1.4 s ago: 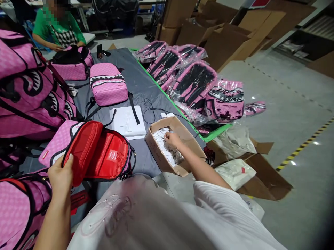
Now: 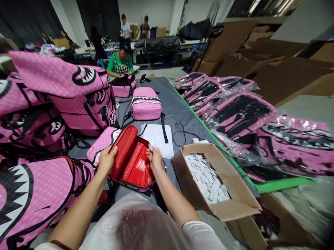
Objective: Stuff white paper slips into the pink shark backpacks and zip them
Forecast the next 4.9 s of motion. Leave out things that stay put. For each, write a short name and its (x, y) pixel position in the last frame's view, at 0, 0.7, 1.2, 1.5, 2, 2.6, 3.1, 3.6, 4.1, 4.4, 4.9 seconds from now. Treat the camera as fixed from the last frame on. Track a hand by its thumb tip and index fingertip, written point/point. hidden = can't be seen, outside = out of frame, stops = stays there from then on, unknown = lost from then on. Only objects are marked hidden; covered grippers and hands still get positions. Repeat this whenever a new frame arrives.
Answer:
pink shark backpack: (123, 157) (121, 152) (124, 148) (123, 148) (122, 147) (123, 147) (123, 147) (122, 147) (120, 147) (118, 148) (110, 149)
thin white paper sheet: (158, 139) (158, 139) (158, 139) (158, 139) (157, 137) (156, 135) (157, 135) (157, 135) (165, 135) (160, 138) (152, 156)
left hand: (120, 146)/(118, 147) (108, 143)/(108, 143) (110, 143)/(108, 144) (110, 142)/(107, 143) (105, 142)/(102, 142) (109, 142)/(105, 142) (108, 141)/(104, 142) (108, 142)/(104, 142) (107, 142)/(105, 142) (105, 142)/(105, 143) (102, 143)/(104, 144)

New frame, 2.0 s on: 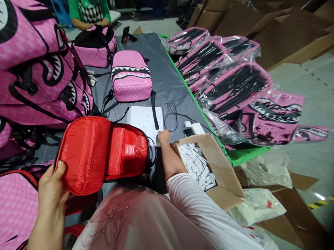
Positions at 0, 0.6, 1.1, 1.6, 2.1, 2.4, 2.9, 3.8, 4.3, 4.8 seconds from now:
pink shark backpack: (102, 153) (102, 151) (101, 151) (100, 151) (96, 155) (90, 160) (76, 166) (78, 161) (80, 159) (81, 158)
thin white paper sheet: (146, 122) (145, 121) (146, 120) (146, 121) (156, 122) (150, 130) (141, 150) (145, 153) (142, 149) (143, 146)
left hand: (69, 159)/(66, 157) (76, 157)/(72, 154) (74, 156)/(71, 154) (75, 156)/(71, 153) (72, 158)/(72, 154) (69, 160)/(71, 157) (63, 164)/(71, 158) (65, 161)/(71, 158) stops
right hand: (160, 132)/(164, 131) (162, 130)/(160, 130) (157, 127)/(159, 126) (160, 123)/(160, 123) (162, 116)/(161, 115) (144, 126)/(142, 124) (118, 153)/(117, 156) (124, 157)/(125, 144) (121, 156)/(120, 145) (118, 162)/(116, 150)

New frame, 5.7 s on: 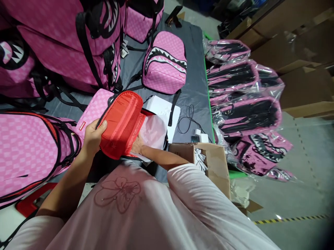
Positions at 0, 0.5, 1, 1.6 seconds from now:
pink shark backpack: (120, 126) (128, 128) (125, 130) (123, 126)
left hand: (108, 122)/(109, 122) (98, 121)/(92, 109) (124, 122)/(116, 107) (152, 130)/(157, 126)

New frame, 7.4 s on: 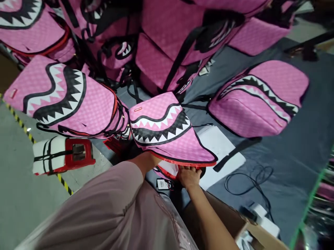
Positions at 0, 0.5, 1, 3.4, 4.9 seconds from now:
pink shark backpack: (170, 135) (168, 138) (166, 150) (157, 132) (176, 134)
right hand: (182, 170)/(181, 169) (182, 174)/(183, 168) (223, 192)/(219, 186) (176, 182)/(178, 172) (218, 190)/(218, 185)

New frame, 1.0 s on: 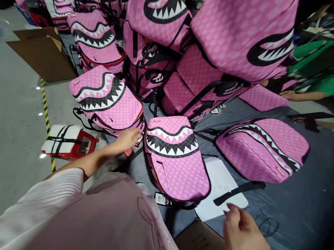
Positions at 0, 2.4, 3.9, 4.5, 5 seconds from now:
pink shark backpack: (176, 158) (171, 141) (188, 147) (231, 159) (207, 156)
left hand: (137, 132)/(137, 130) (139, 158)/(156, 152) (195, 136)/(186, 135) (279, 117)/(241, 102) (207, 109)/(187, 107)
right hand: (224, 203)/(220, 201) (181, 186)/(183, 181) (217, 210)/(217, 207) outside/(244, 216) (221, 249)/(214, 219)

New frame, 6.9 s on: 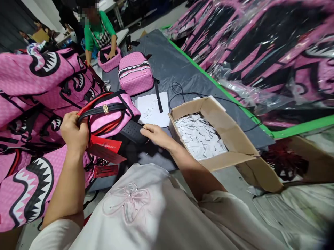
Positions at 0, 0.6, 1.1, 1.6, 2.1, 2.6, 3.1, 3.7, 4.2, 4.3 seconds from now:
pink shark backpack: (109, 122) (118, 132) (117, 126) (122, 122) (110, 126) (123, 130) (121, 132) (123, 132) stops
thin white paper sheet: hidden hidden hidden hidden (125, 125) (136, 131) (142, 130) (152, 135) (155, 137) (156, 138)
left hand: (87, 117)/(86, 120) (114, 123)/(106, 123) (114, 111)/(107, 114) (120, 113)/(112, 107) (103, 130)/(99, 119) (104, 126)/(104, 123) (127, 109)/(125, 105) (152, 125)/(155, 119) (159, 132)/(159, 125) (160, 133)/(160, 126)
right hand: (138, 130)/(145, 135) (141, 139)/(140, 139) (158, 137)/(156, 138) (145, 141)/(146, 142) (155, 132)/(155, 129) (150, 136)/(155, 135) (155, 133)/(159, 133) (156, 133)/(161, 134) stops

